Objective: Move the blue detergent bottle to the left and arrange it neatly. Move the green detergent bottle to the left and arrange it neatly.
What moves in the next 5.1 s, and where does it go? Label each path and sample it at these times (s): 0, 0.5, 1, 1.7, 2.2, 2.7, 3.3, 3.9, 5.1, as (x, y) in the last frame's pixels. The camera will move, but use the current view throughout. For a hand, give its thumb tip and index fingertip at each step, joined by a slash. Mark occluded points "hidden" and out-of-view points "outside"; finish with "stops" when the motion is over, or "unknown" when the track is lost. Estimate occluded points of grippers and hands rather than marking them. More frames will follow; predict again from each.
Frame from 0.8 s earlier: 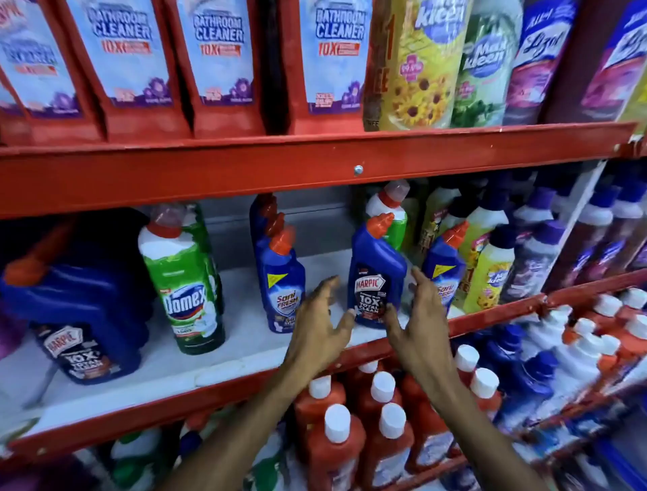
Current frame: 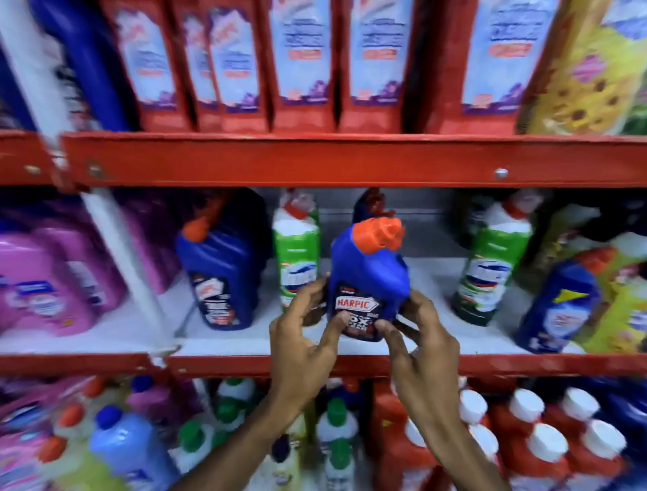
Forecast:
blue Harpic bottle with orange cap: (366, 283) (194, 294) (193, 300) stops
green Domex bottle: (491, 263) (491, 263) (491, 263) (491, 263) (487, 266) (365, 276) (292, 279) stops
blue Sani Fresh bottle with orange cap: (562, 304) (562, 304) (562, 304) (562, 304) (562, 304) (562, 304) (562, 304) (562, 304) (385, 290)
left hand: (343, 313)/(334, 276) (183, 329)/(168, 300) (201, 327)/(183, 290) (452, 303)/(447, 267) (475, 303)/(465, 262) (355, 318)/(337, 273) (296, 312)/(271, 274) (428, 332)/(441, 284) (375, 316)/(369, 294)
right hand: (381, 321)/(394, 289) (219, 323)/(228, 293) (252, 320)/(265, 278) (486, 318)/(519, 288) (488, 304)/(493, 283) (374, 319)/(381, 292) (309, 312)/(314, 285) (474, 344)/(499, 294) (401, 318)/(403, 297)

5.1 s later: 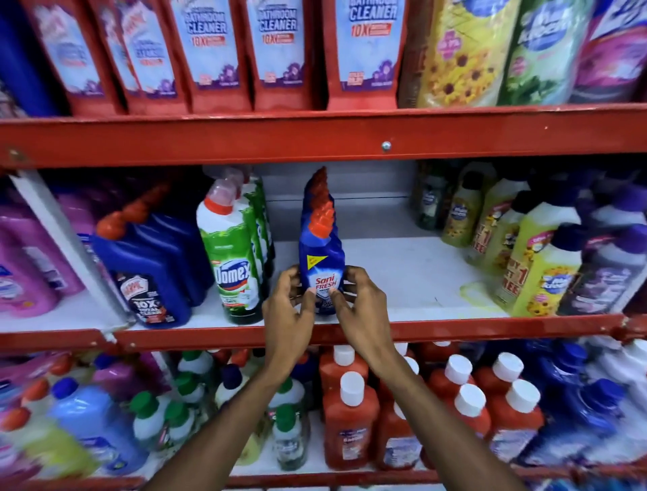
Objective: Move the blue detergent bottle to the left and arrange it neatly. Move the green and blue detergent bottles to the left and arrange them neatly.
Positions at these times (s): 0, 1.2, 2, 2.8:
blue Harpic bottle with orange cap: (139, 275) (139, 275) (139, 275) (153, 276)
green Domex bottle: (229, 258) (229, 258) (238, 255) (245, 259)
left hand: (310, 289)/(305, 269) (238, 300)/(240, 283) (222, 280)/(221, 261) (128, 284)/(134, 269)
right hand: (335, 290)/(338, 271) (332, 300)/(329, 281) (257, 280)/(260, 265) (187, 282)/(192, 264)

